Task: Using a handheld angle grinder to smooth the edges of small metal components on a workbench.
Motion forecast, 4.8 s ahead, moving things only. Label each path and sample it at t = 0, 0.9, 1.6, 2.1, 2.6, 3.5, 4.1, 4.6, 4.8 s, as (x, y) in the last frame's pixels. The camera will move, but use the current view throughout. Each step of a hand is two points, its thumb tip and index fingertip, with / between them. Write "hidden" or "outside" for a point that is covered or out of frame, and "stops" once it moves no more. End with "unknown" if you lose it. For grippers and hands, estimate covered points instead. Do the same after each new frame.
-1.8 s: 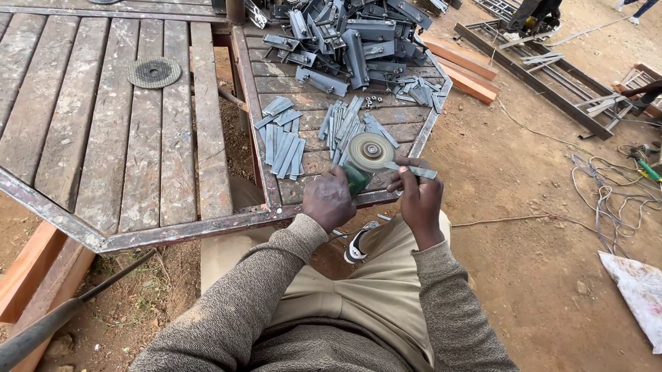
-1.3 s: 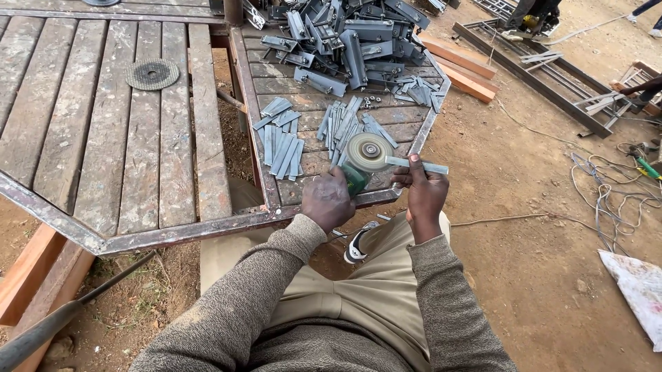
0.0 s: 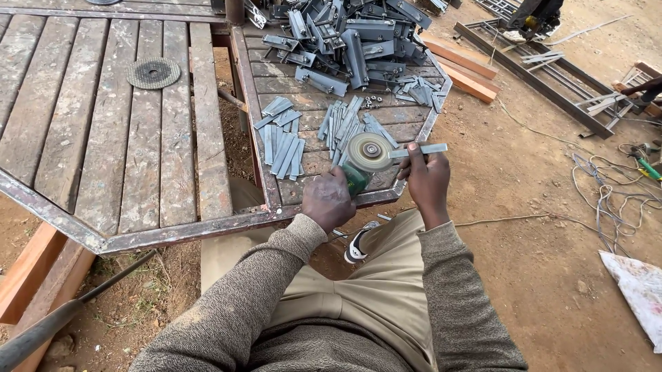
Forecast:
flat grey metal strip: (418, 151) (429, 155) (413, 186) (403, 159) (397, 157) (405, 169) (397, 162) (348, 161) (308, 137)
left hand: (357, 202)/(335, 182) (358, 202)/(336, 182) (357, 202)/(336, 183) (359, 202)/(336, 182) (359, 203)/(337, 183) (360, 202)/(337, 182) (361, 202)/(336, 183) (357, 198)/(337, 181) (353, 205)/(340, 197)
right hand: (413, 145)/(405, 152) (424, 155)/(410, 161) (421, 168)/(410, 162) (403, 157)/(401, 158) (399, 159)/(399, 158) (399, 168)/(397, 167) (403, 163)/(402, 163) (345, 154)/(347, 150) (309, 128)/(315, 124)

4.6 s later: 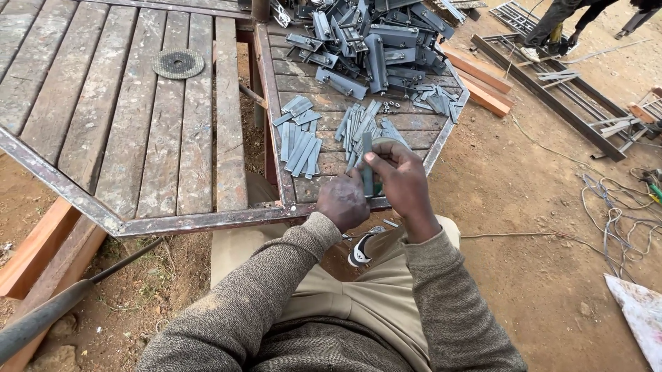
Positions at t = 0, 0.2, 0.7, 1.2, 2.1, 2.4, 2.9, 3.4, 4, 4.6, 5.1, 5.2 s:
flat grey metal strip: (367, 163) (328, 137) hidden hidden hidden hidden hidden hidden hidden hidden hidden hidden
flat grey metal strip: hidden hidden hidden hidden (408, 139) (429, 145) (433, 159) (418, 171) (408, 183) (420, 168) (409, 178) (415, 179)
left hand: (369, 201)/(351, 182) (364, 208)/(352, 199) (363, 194)/(356, 191) (368, 209)/(350, 184) stops
right hand: (365, 156)/(367, 153) (330, 128)/(335, 125) (310, 125)/(316, 114) (423, 137)/(422, 132) (410, 143)/(410, 140) (429, 148)/(428, 145) (445, 169)/(435, 153) (430, 178)/(425, 174) (416, 193)/(413, 191) (429, 173)/(422, 170) (418, 185)/(410, 178) (422, 187)/(419, 176)

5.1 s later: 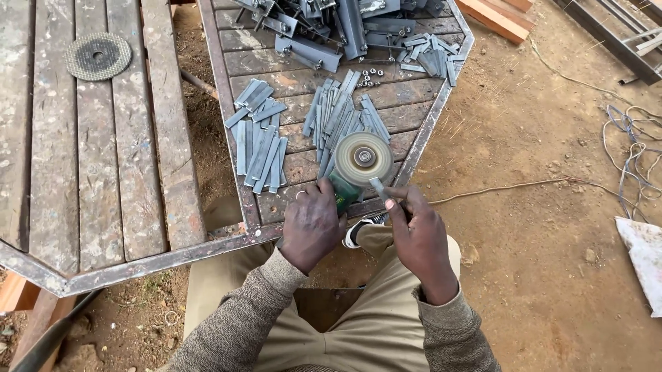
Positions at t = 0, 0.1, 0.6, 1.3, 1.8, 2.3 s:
flat grey metal strip: (382, 192) (389, 194) (395, 169) (396, 193) (386, 193) (402, 171)
right hand: (392, 203)/(384, 191) (397, 205)/(394, 187) (411, 180)/(396, 177) (409, 187)/(407, 191) (407, 184)/(399, 180) (412, 195)/(408, 185)

